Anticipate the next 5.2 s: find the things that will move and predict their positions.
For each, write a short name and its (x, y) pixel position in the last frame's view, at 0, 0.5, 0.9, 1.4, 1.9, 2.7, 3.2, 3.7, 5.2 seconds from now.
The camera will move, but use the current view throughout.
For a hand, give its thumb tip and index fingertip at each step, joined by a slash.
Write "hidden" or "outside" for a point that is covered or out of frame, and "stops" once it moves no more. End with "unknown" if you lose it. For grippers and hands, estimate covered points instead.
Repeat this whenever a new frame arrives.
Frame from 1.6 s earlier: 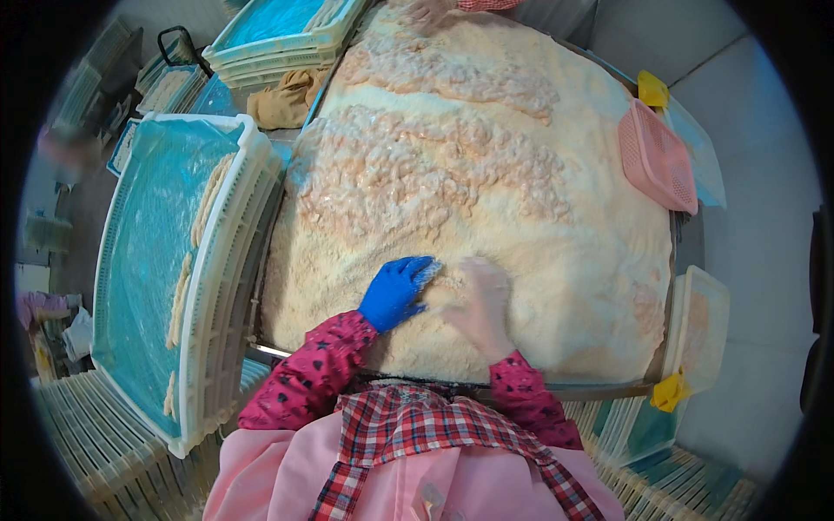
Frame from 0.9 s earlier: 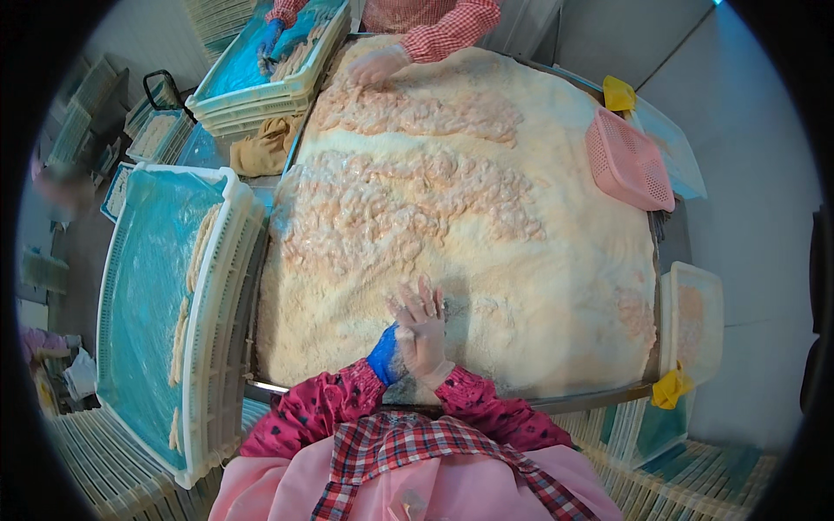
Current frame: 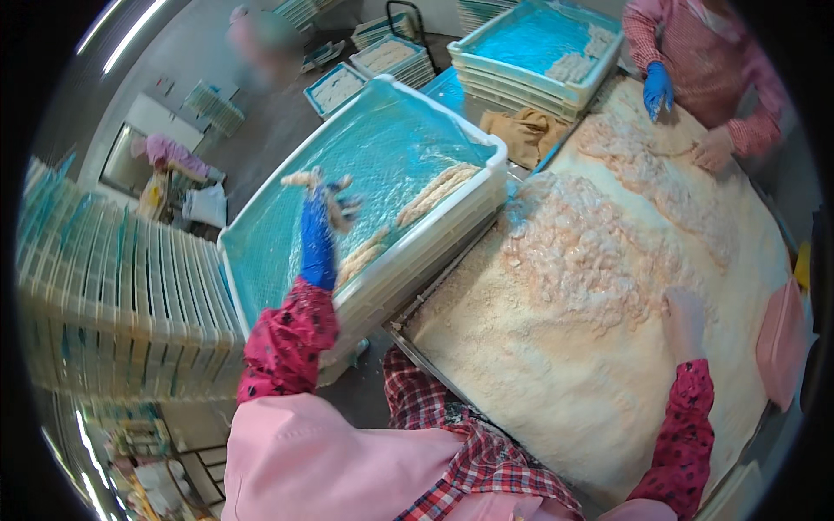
flour-coated chicken strip: (319, 190) (355, 245) stops
flour-coated chicken strip: hidden hidden (668, 394) (611, 400) (566, 355) (562, 367) (582, 378) (561, 351) (555, 343)
left hand: (322, 186)/(330, 171) (319, 239)/(334, 235) (427, 304)/(436, 268) (556, 354)/(574, 345) (564, 350)/(578, 340) (548, 344)/(575, 342) (570, 380)/(595, 378) (551, 359)/(568, 349) (552, 359)/(564, 341)
right hand: (670, 308)/(671, 302) (691, 314)/(693, 303) (654, 396)/(666, 385) (605, 418)/(612, 400) (591, 383)/(599, 368) (591, 374)/(622, 346) (631, 406)/(642, 391) (705, 381)/(710, 378) (610, 396)/(620, 377)

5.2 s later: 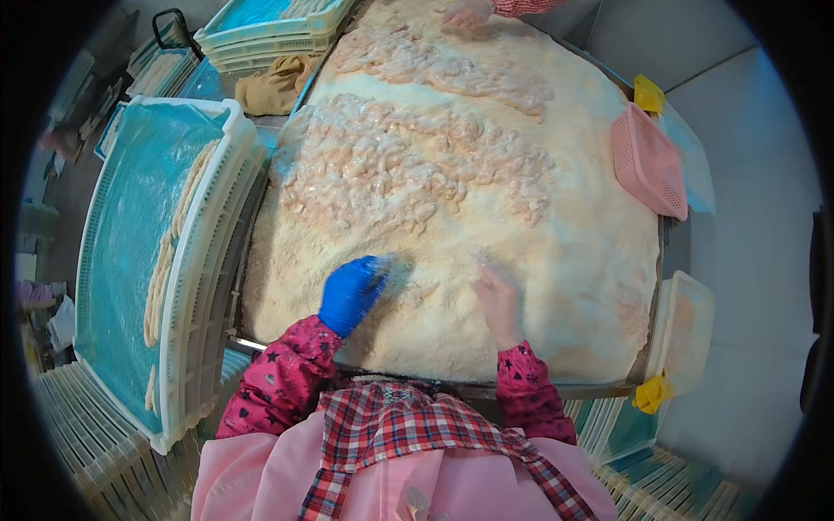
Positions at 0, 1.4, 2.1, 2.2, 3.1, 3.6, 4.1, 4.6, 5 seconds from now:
flour-coated chicken strip: (383, 267) (381, 307) (354, 307) (362, 304) (395, 295) (405, 291) (384, 297) (364, 303) (135, 319)
left hand: (389, 284)/(391, 260) (341, 278)/(392, 275) (335, 274)/(346, 259) (349, 279)/(364, 261) (391, 269)/(403, 240) (406, 271)/(417, 245) (419, 343)/(424, 251) (343, 276)/(374, 262) (117, 308)/(133, 275)
right hand: (473, 287)/(473, 265) (379, 268)/(385, 226) (459, 282)/(466, 257) (456, 277)/(452, 255) (395, 367)/(412, 271) (440, 310)/(463, 251) (448, 330)/(461, 273) (451, 181)/(469, 152) (540, 154)/(541, 148)

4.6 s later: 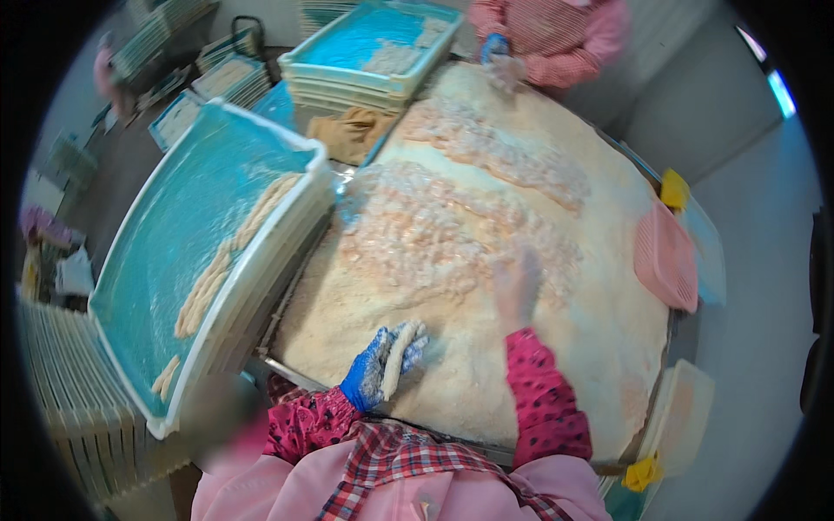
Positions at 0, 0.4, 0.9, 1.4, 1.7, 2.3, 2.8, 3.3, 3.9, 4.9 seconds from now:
flour-coated chicken strip: (397, 356) (173, 308) (208, 346) stops
flour-coated chicken strip: hidden hidden hidden (505, 346) (518, 348) (514, 359) (452, 268) (328, 184) (372, 178) (372, 178)
flour-coated chicken strip: hidden hidden hidden hidden hidden hidden hidden hidden (604, 314) (519, 366)
left hand: (384, 328)/(413, 322) (161, 285)/(183, 262) (179, 307)/(189, 283) (476, 358)/(496, 330) (490, 354)/(502, 333) (488, 347)/(499, 318) (431, 239)/(451, 237) (302, 168)/(307, 160) (507, 371)/(520, 361) (461, 342)/(470, 321)
right hand: (494, 264)/(514, 241) (573, 250)/(576, 245) (575, 284)/(579, 273) (508, 364)/(515, 345) (519, 365)/(531, 347) (495, 356)/(514, 316) (595, 282)/(600, 278) (592, 288)/(593, 281) (601, 313)/(610, 306) (526, 373)/(539, 354)

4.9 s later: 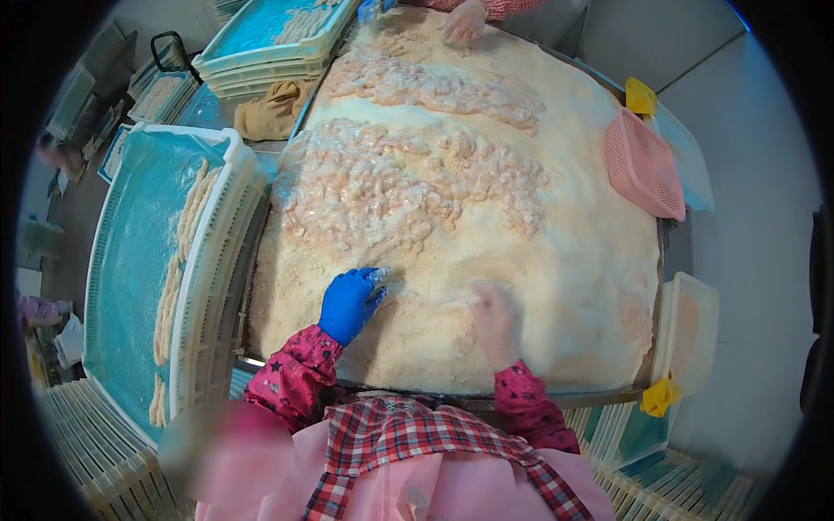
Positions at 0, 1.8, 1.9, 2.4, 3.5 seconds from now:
flour-coated chicken strip: (459, 302) (350, 258) (214, 236) (176, 270) (176, 270)
flour-coated chicken piece: hidden hidden hidden (490, 232) (421, 277)
left hand: (385, 297)/(387, 272) (317, 247)/(345, 229) (191, 227)/(211, 201) (163, 264)/(165, 241) (423, 284)/(423, 269)
right hand: (469, 308)/(477, 282) (501, 178)/(499, 168) (515, 178)/(512, 169) (491, 246)/(484, 232) (538, 267)/(543, 258)

